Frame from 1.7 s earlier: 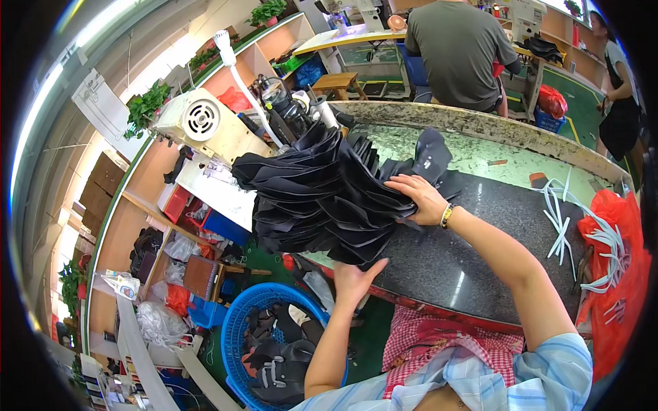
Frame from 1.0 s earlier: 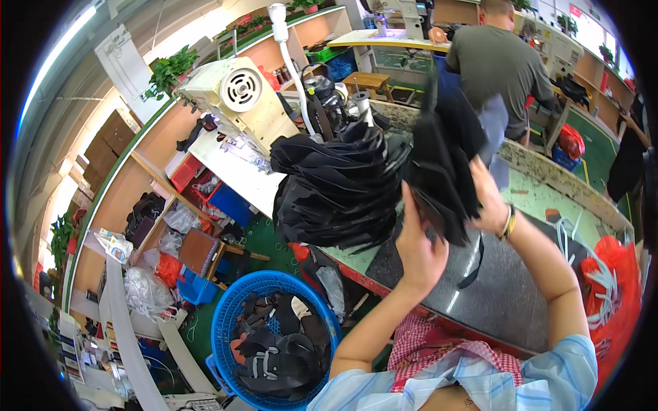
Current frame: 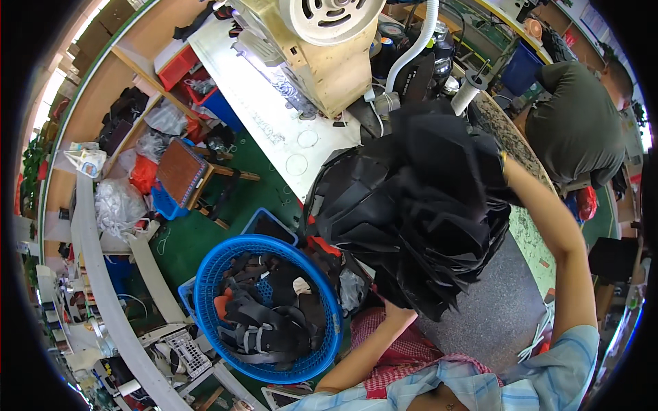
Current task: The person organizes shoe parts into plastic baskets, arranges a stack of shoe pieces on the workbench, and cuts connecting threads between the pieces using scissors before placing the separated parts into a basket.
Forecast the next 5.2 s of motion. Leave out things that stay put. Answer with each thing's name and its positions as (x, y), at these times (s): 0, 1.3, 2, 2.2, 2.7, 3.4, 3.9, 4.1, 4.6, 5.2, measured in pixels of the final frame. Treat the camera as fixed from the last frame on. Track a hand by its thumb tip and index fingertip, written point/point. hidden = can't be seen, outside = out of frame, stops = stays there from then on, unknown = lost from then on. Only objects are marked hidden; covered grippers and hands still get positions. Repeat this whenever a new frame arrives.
large stack of black shoe pieces: (411, 216) (434, 249) hidden hidden outside outside (360, 410) (359, 405) outside outside
white plastic basket: hidden hidden hidden (373, 405) (373, 405) (373, 405) (362, 397) (359, 392) (359, 400) (368, 408)
wooden stool with gray cushion: hidden hidden hidden hidden hidden outside outside outside (358, 376) (359, 343)
left hand: (429, 290)/(416, 265) (445, 304)/(444, 281) outside/(550, 406) unknown

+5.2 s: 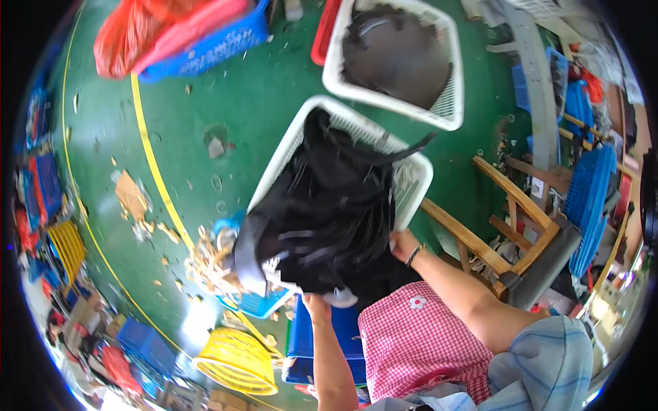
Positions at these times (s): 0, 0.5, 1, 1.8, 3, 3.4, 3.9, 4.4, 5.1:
large stack of black shoe pieces: (334, 211) (483, 166) (542, 84) (464, 64) hidden hidden hidden hidden hidden
white plastic basket: (344, 195) (478, 142) (552, 84) (477, 65) stops
left hand: (317, 282)/(311, 273) (384, 278)/(371, 254) (513, 37)/(522, 18) (516, 37)/(508, 37) (510, 197)/(509, 191) (480, 330)/(478, 322) (354, 342)/(355, 333) (292, 384)/(294, 376) outside
right hand: (386, 235)/(385, 221) (471, 227)/(467, 213) (510, 144)/(505, 136) (457, 90)/(455, 102) (364, 344)/(364, 335) (253, 350)/(252, 342) (162, 274)/(158, 266) (163, 344)/(161, 343) (241, 404)/(240, 401)

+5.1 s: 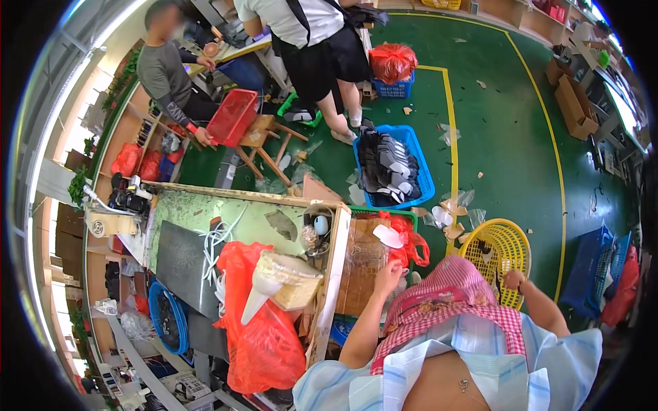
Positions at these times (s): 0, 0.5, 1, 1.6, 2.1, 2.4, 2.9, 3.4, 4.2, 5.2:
blue rectangular basket of shoe pieces: (393, 166) (393, 166) (386, 168) (415, 145) (418, 290) (414, 378) outside outside (289, 389) (331, 351)
stack of gray and black shoe pieces: (389, 166) (389, 166) (378, 169) (409, 135) (406, 284) (401, 379) outside outside (285, 384) (312, 345)
left hand: (400, 269)/(400, 264) (402, 230)/(399, 233) (401, 210)/(400, 218) (417, 199)/(410, 200) (422, 353)/(416, 357) outside outside outside outside outside
right hand: (500, 284)/(499, 284) (458, 164)/(460, 164) (397, 132)/(394, 130) (441, 84)/(440, 90) (425, 197)/(427, 201) (392, 294)/(394, 301) (350, 359)/(354, 360) (331, 381)/(333, 384) (343, 328)/(338, 316) outside

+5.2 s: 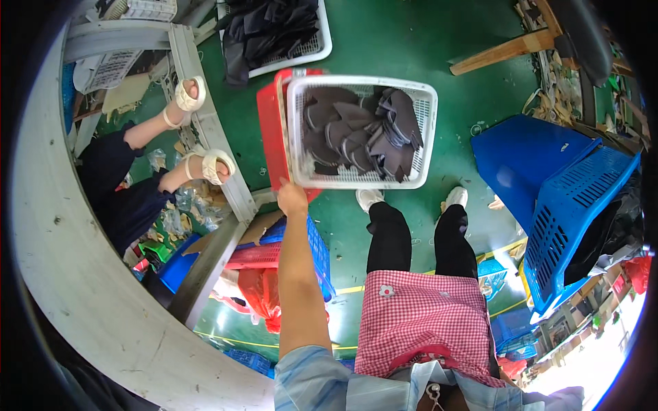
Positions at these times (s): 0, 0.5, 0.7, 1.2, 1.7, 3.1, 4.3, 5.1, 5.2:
blue rectangular basket of shoe pieces: (586, 226) (577, 224) (575, 224) (568, 214) (578, 221) hidden hidden (630, 285) (613, 294)
empty red plastic basket: (278, 134) (266, 176) (278, 209) (334, 237) (370, 245) stops
red basket of gray shoe pieces: hidden hidden hidden hidden hidden hidden hidden (535, 371) (501, 376)
stack of gray and black shoe pieces: (612, 226) (600, 220) (594, 216) (588, 205) (596, 216) hidden hidden hidden (619, 299)
left hand: (296, 188)/(279, 181) (285, 226)/(265, 204) (298, 261)/(278, 244) (335, 297)/(320, 292) (347, 298)/(330, 290) unknown
right hand: (490, 343)/(487, 341) (490, 335)/(487, 333) (490, 329)/(487, 327) (516, 306)/(513, 304) (511, 300)/(511, 299) (617, 276)/(617, 269) unknown

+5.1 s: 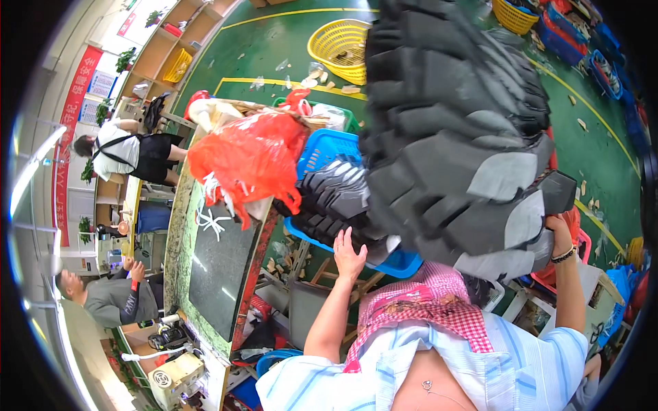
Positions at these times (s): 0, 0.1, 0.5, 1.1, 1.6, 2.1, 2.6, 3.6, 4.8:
blue rectangular basket of shoe pieces: (344, 203) (366, 197) (375, 192) (376, 199) (367, 193) (362, 191) stops
red basket of gray shoe pieces: (463, 144) (489, 137) (489, 142) (424, 164) (413, 135) (413, 135) (413, 135) hidden hidden
stack of gray and black shoe pieces: (339, 206) (361, 199) (368, 192) (361, 201) (361, 202) (345, 196) (354, 204) (144, 262) (196, 282)
red plastic bag of white strips: (247, 159) (247, 159) (247, 159) (247, 159) (247, 159) (247, 159) (247, 159) (247, 159) (219, 174)
left hand: (364, 246)/(349, 229) (370, 245)/(355, 225) (367, 257)/(357, 239) (368, 265)/(355, 249) (321, 223)/(309, 225) (338, 200)/(323, 195) (365, 196)/(350, 182) (151, 305)/(140, 298) (209, 199)/(205, 183)
right hand: (542, 222)/(539, 204) (552, 212)/(550, 195) (517, 203)/(517, 195) (449, 195)/(452, 193) (450, 181)/(447, 166) (378, 226)/(378, 185) (409, 207)/(392, 182) (173, 304)/(152, 305) (223, 197)/(220, 190)

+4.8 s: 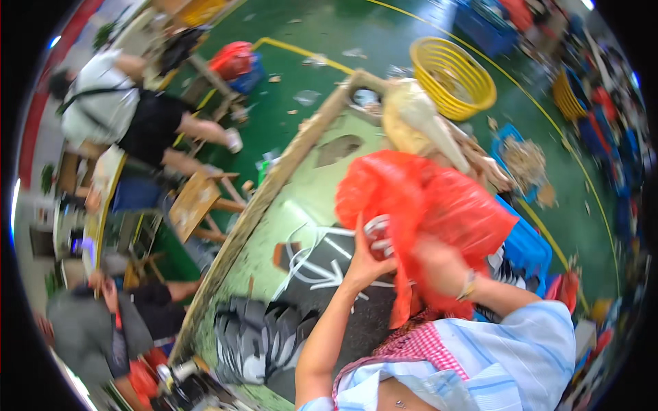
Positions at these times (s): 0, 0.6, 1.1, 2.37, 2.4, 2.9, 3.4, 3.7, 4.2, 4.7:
red plastic bag of white strips: (422, 221) (393, 226) (413, 208) (380, 237) stops
black scissors: hidden hidden hidden (535, 218) (536, 224) (446, 321) (419, 327) (416, 333) (419, 361) (409, 367)
small black box: hidden hidden hidden (215, 382) (215, 381) (219, 377) (194, 341) (195, 343) (196, 346) (197, 349)
left hand: (400, 259)/(361, 214) (375, 265)/(362, 244) (306, 264)/(290, 246) (231, 371)/(219, 374) (229, 371)/(215, 375) (231, 378)/(218, 384) (207, 339)/(201, 334) (206, 341)/(205, 338) (201, 345)/(198, 341) (198, 353)/(193, 348)
right hand: (427, 262)/(420, 249) (487, 203)/(491, 200) (491, 191)/(496, 191) (515, 211)/(521, 203) (516, 221)/(522, 212) (436, 318)/(444, 312) (414, 339)/(420, 330) (407, 339)/(412, 333) (407, 361)/(412, 363) (398, 368)/(403, 366)

